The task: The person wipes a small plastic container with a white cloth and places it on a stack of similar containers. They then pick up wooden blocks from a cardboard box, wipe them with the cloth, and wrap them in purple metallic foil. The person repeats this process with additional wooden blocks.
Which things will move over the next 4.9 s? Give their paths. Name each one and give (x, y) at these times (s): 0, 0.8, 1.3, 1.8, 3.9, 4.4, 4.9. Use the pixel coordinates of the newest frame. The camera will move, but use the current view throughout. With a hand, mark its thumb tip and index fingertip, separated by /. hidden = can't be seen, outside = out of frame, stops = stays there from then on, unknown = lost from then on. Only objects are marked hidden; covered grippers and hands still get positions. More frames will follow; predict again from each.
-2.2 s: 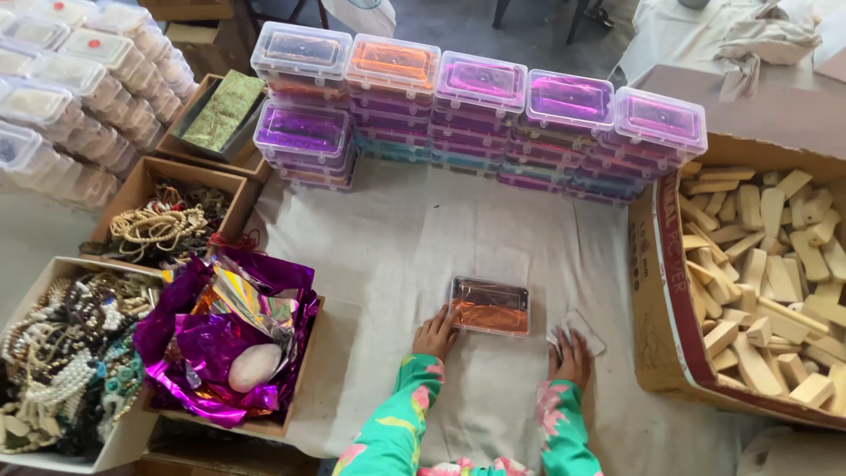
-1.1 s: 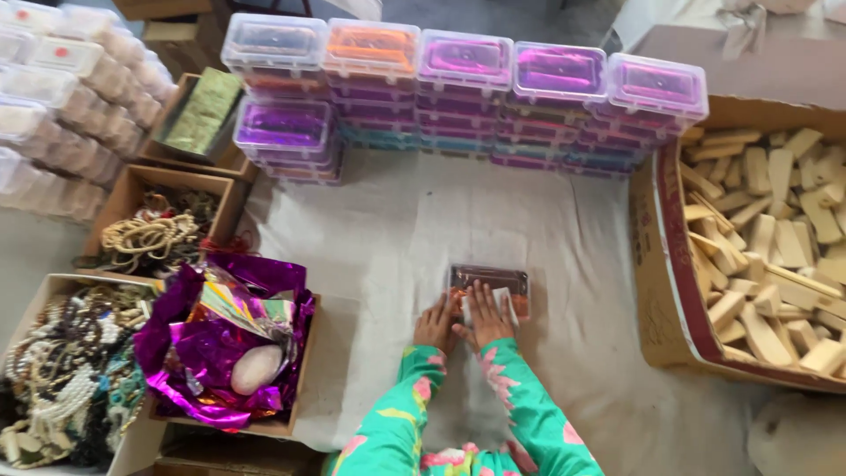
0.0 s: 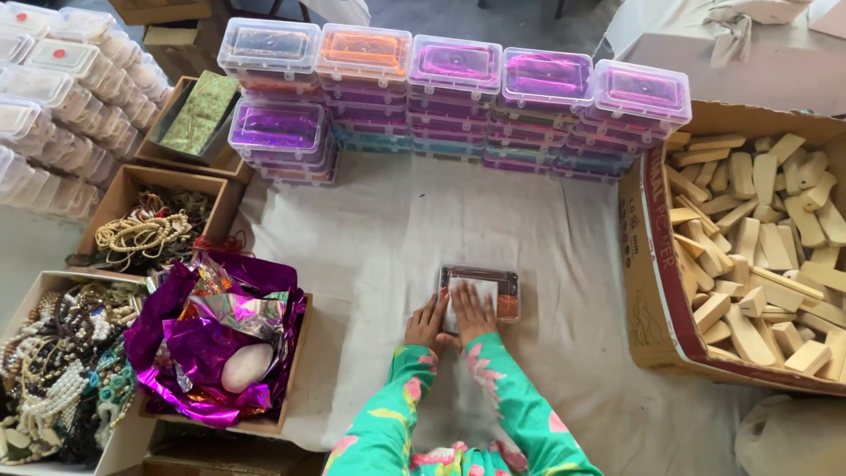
white cloth: (472, 299) (497, 291) (489, 300) (490, 307) (497, 303) stops
orange metallic foil sheet: hidden hidden hidden hidden hidden (181, 331) (215, 338)
right hand: (442, 337)/(461, 286) (457, 320)/(479, 276) (452, 334)/(472, 286) (451, 342)/(472, 293) (461, 339)/(482, 289) (460, 336)/(481, 285) (461, 329)/(480, 281)

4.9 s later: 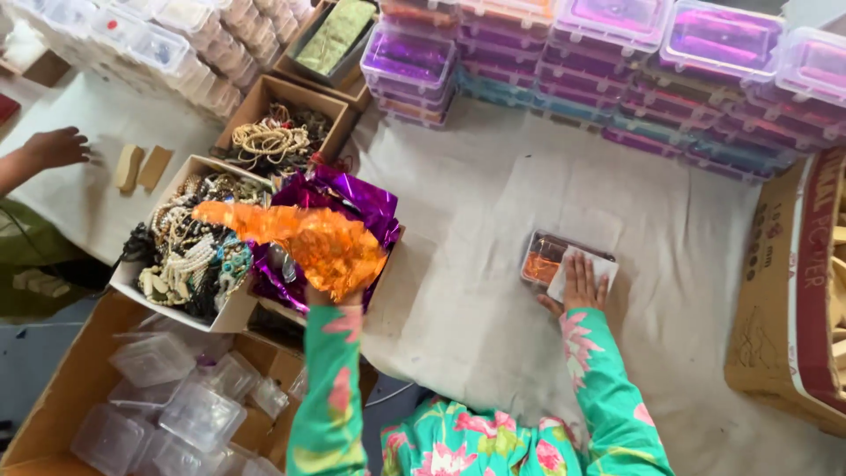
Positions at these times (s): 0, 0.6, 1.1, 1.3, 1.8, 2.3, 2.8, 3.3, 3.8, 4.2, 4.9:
white cloth: (583, 276) (588, 272) (588, 277) (586, 277) (586, 277) (580, 279) (559, 274) (552, 276) (573, 270) (555, 284) (564, 261)
orange metallic foil sheet: (311, 242) (365, 202) (218, 312) (257, 361) (330, 389) (330, 389) hidden hidden hidden hidden hidden
left hand: (341, 470)/(344, 444) (396, 252)/(399, 214) (282, 317)/(266, 321) (222, 368)/(191, 395) (347, 322)/(312, 330) (534, 290)/(541, 247) (538, 292)/(532, 250) (529, 301)/(521, 251) (531, 294)/(520, 252) stops
right hand: (537, 298)/(571, 255) (540, 294)/(577, 252) (540, 295)/(578, 254) (539, 297)/(576, 256) (538, 298)/(575, 256) (542, 302)/(575, 262) (516, 299)/(549, 257) (514, 305)/(539, 258) (531, 290)/(573, 249) (513, 320)/(541, 271) (517, 282)/(556, 241)

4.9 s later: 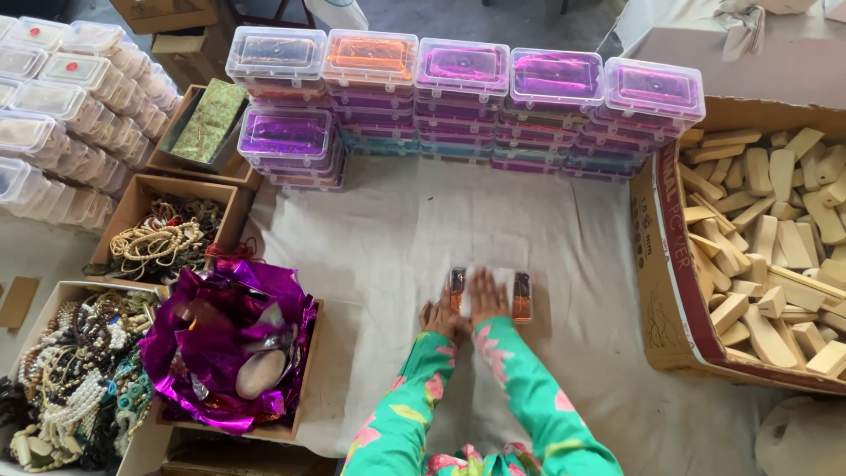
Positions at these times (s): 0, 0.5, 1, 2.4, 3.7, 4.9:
white cloth: (486, 290) (472, 301) (485, 308) (473, 295) (479, 297) (518, 296)
right hand: (450, 320)/(474, 273) (438, 330)/(457, 288) (452, 360)/(470, 301) (435, 336)/(454, 284) (446, 343)/(470, 290) (486, 331)/(510, 288)

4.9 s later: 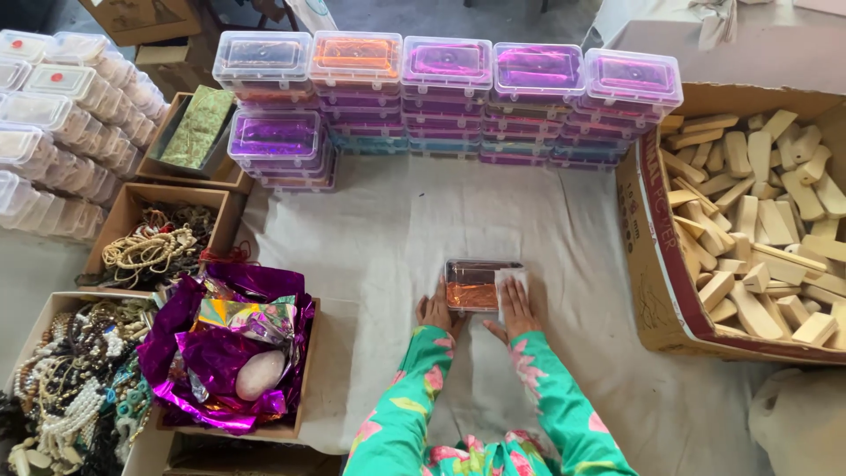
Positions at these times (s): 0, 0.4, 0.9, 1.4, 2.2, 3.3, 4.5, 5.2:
clear plastic container with orange and dark contents: (482, 286) (483, 287) (485, 287) (469, 312) (283, 139) (285, 121) (275, 121) (275, 121)
white cloth: (512, 290) (525, 308) (521, 315) (529, 315) (530, 314) (537, 319) (519, 312) (535, 316)
left hand: (471, 313)/(439, 278) (471, 313)/(441, 278) (483, 302)/(495, 278) (463, 335)/(476, 305) (302, 174)/(301, 136) (296, 155)/(300, 116) (458, 385)/(434, 330) (462, 381)/(448, 336)
right hand: (482, 325)/(504, 282) (532, 343)/(518, 308) (528, 357)/(517, 323) (530, 361)/(518, 325) (532, 354)/(530, 327) (527, 346)/(527, 325) (521, 344)/(514, 323) (521, 338)/(526, 325)

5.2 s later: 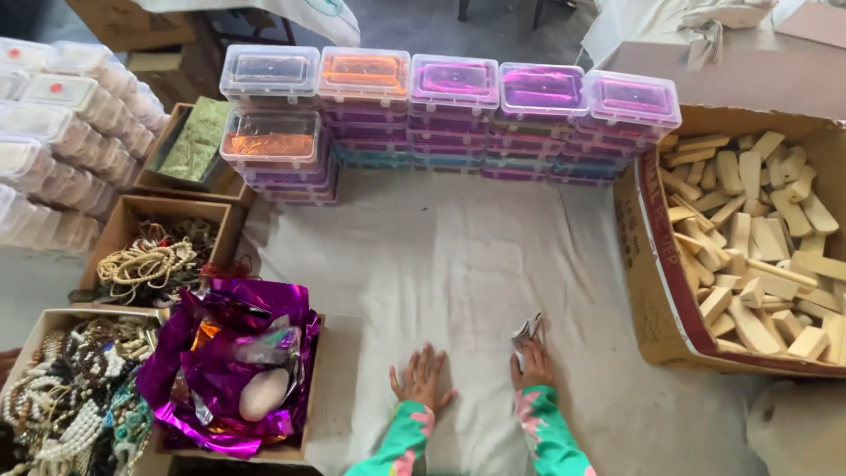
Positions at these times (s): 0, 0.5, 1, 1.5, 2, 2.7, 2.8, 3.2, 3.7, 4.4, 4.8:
white cloth: (527, 332) (524, 338) (524, 335) (498, 357) (482, 351) (498, 357) (500, 358) (501, 362) (502, 364) (490, 355) (495, 357)
pale wooden block: hidden hidden hidden hidden hidden hidden hidden hidden (761, 287) (477, 308) (477, 308)
pale wooden block: hidden hidden hidden hidden hidden hidden hidden hidden (779, 270) (497, 305) (497, 305)
left hand: (453, 395)/(440, 351) (438, 381)/(442, 357) (434, 376)/(433, 352) (486, 359)/(481, 347) (471, 346)/(466, 342) (486, 350)/(483, 344) (488, 352)/(485, 345) (489, 355)/(485, 349) (489, 355)/(485, 355) (487, 356)/(486, 352) (451, 330)/(453, 330)
right hand: (513, 354)/(518, 341) (511, 358)/(515, 346) (509, 360)/(513, 346) (513, 351)/(507, 351) (713, 285)/(749, 269) (709, 300)/(719, 297) (704, 304)/(723, 298) (696, 310)/(724, 303) (728, 295)/(734, 303) (488, 372)/(496, 340) (515, 374)/(494, 349)

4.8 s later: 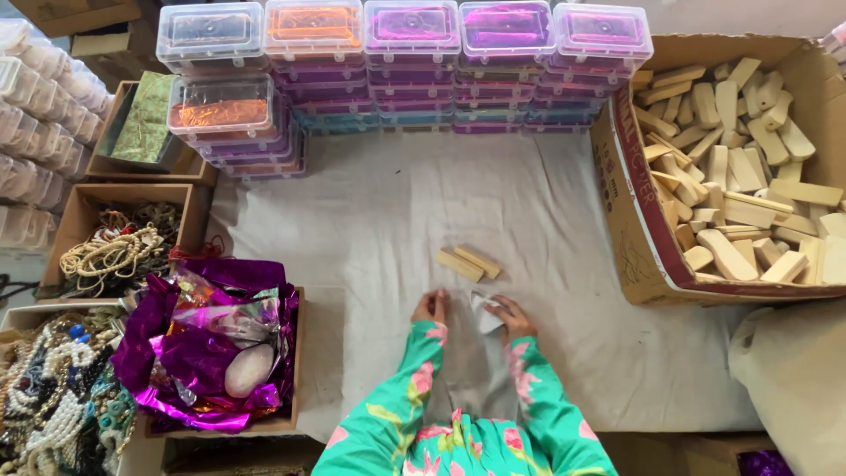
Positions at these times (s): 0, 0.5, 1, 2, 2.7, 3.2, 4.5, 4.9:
white cloth: (486, 312) (492, 313) (517, 304) (481, 290) (497, 281) (506, 278) (504, 282) (506, 274)
pale wooden block: (459, 266) (473, 272) (496, 288) (498, 283) (492, 288) stops
left hand: (441, 292)/(444, 292) (460, 284)/(447, 257) (474, 290)/(469, 284) (479, 306)/(468, 288) (481, 306)/(467, 289) (480, 304)/(468, 286) (481, 307)/(472, 283) (420, 190)/(430, 186)
right hand: (508, 327)/(485, 304) (486, 324)/(493, 306) (519, 309)/(523, 298) (491, 296)/(481, 281) (510, 303)/(492, 281) (514, 297)/(502, 280) stops

